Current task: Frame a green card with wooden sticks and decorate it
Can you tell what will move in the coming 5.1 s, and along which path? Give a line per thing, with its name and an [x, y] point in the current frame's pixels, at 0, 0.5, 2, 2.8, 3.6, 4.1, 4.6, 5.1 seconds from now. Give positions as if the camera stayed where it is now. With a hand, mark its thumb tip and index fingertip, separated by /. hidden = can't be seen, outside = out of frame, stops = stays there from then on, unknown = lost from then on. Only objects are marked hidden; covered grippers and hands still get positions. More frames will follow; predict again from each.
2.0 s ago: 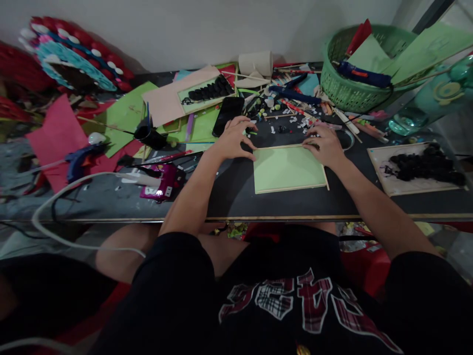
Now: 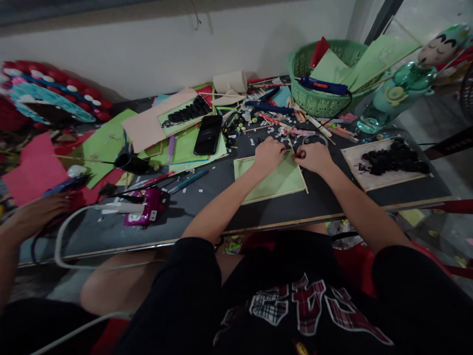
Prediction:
blue hot glue gun: [326, 87] [326, 87] [323, 85] [313, 125] [325, 87] [329, 86] stops
left hand: [284, 151]/[283, 153] [281, 153]/[282, 151] [274, 154]/[275, 155] [279, 153]/[281, 152] [271, 154]/[274, 153] [279, 152]/[281, 154] [278, 150]/[280, 154] [270, 154]/[268, 151]
right hand: [295, 158]/[297, 158] [294, 157]/[297, 158] [312, 79]/[324, 84] [314, 135]/[318, 123] [327, 100]/[333, 78] [293, 160]/[292, 161] [293, 160]/[292, 165] [293, 158]/[292, 155]

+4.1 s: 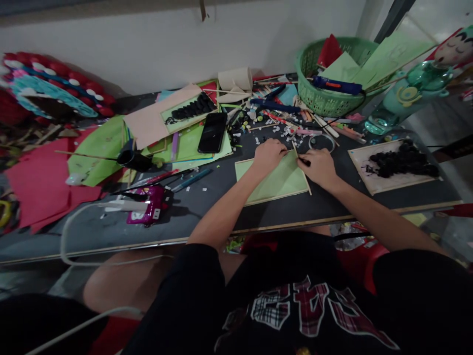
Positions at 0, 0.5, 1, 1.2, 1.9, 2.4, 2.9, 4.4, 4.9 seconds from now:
left hand: [284, 151]/[286, 153] [283, 149]/[285, 154] [275, 153]/[273, 150] [245, 166]/[239, 167] [240, 167]/[241, 165] stops
right hand: [299, 159]/[297, 161] [299, 159]/[297, 164] [299, 158]/[298, 154] [291, 145]/[289, 146] [276, 151]/[277, 154] [278, 151]/[278, 153] [280, 148]/[279, 152] [275, 148]/[277, 152] [276, 150]/[275, 151]

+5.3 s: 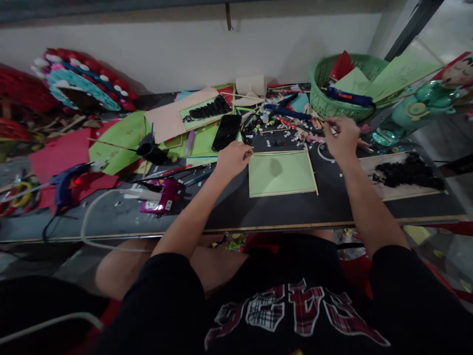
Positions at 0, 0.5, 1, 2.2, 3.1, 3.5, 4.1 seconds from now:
blue hot glue gun: [350, 98] [343, 96] [344, 80] [326, 130] [324, 130] [325, 129] [331, 124]
left hand: [248, 156]/[250, 156] [294, 151]/[293, 148] [292, 153]/[292, 155] stops
right hand: [323, 124]/[318, 124] [344, 97]/[369, 86] [344, 87]/[351, 94] [328, 139]/[327, 125] [328, 139]/[326, 127] [326, 139]/[327, 125] [330, 134]/[337, 121]

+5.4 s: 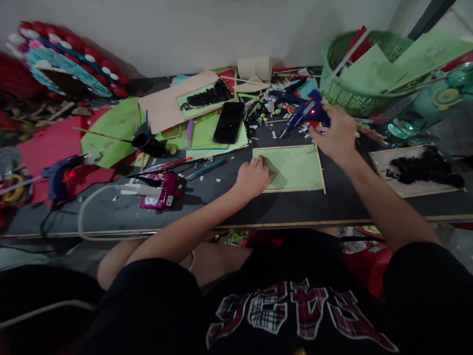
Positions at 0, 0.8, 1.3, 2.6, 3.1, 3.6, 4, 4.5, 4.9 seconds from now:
green card with wooden stick edging: [287, 169] [287, 169] [287, 169] [286, 178] [280, 182] stops
thin wooden stick: [285, 147] [285, 147] [285, 147] [285, 147] [285, 147] [285, 147] [285, 147] [292, 153] [295, 166]
blue hot glue gun: [308, 111] [273, 131] [272, 132] [384, 71] [379, 73] [376, 73] [379, 65] [373, 86] [370, 90]
left hand: [272, 172]/[264, 158] [273, 171]/[264, 161] [273, 171]/[264, 161] [279, 195]/[278, 195] [286, 190]/[284, 172] [289, 206]/[292, 176] [287, 176]/[288, 167] [310, 154]/[309, 157] [307, 173]/[308, 175]
right hand: [309, 128]/[314, 109] [282, 142]/[277, 127] [283, 142]/[275, 127] [375, 97]/[393, 76] [371, 98]/[391, 79] [371, 91]/[389, 75] [373, 88]/[393, 67] [364, 105]/[384, 87] [362, 109]/[366, 97]

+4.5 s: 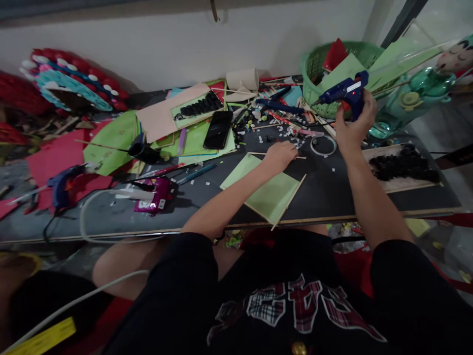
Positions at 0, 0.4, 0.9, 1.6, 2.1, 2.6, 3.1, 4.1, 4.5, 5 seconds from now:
thin wooden stick: [277, 156] [278, 167] [274, 166] stops
blue hot glue gun: [346, 92] [344, 95] [325, 143] [313, 152] [312, 151] [330, 136] stops
left hand: [295, 156]/[295, 159] [292, 174]/[293, 176] [289, 174]/[290, 176] [286, 170]/[288, 171] [287, 172]/[288, 174] [287, 173]/[287, 175] [275, 172]/[279, 166] [235, 172]/[229, 173] [234, 172]/[231, 175] [233, 173]/[232, 167]
right hand: [340, 109]/[356, 92] [338, 113]/[341, 101] [326, 153]/[326, 139] [319, 159]/[315, 149] [319, 158]/[317, 147] [328, 149]/[336, 132] stops

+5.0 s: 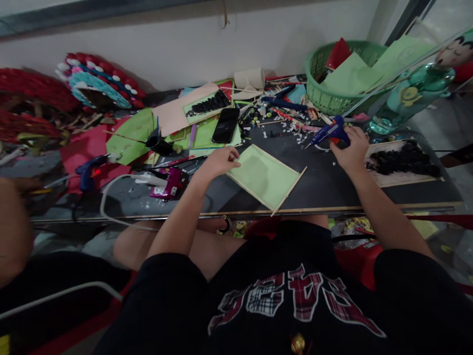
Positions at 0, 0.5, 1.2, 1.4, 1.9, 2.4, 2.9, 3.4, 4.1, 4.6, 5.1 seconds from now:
thin wooden stick: [276, 159] [283, 169] [292, 172] stops
blue hot glue gun: [330, 131] [333, 131] [307, 126] [304, 126] [303, 129] [303, 128] [303, 128] stops
left hand: [238, 166]/[237, 161] [250, 157]/[249, 149] [277, 158]/[279, 153] [277, 158]/[281, 153] [277, 158]/[280, 153] [277, 158]/[279, 153] [277, 158]/[279, 154] [277, 158]/[279, 153] [277, 159]/[277, 159] stops
right hand: [330, 143]/[337, 129] [331, 143]/[339, 128] [309, 134]/[313, 122] [308, 136]/[309, 124] [308, 137]/[305, 125] [309, 137]/[305, 125] [309, 136]/[304, 125] [312, 134]/[306, 123] [306, 136]/[306, 124] [305, 136]/[304, 122] [303, 133]/[304, 122]

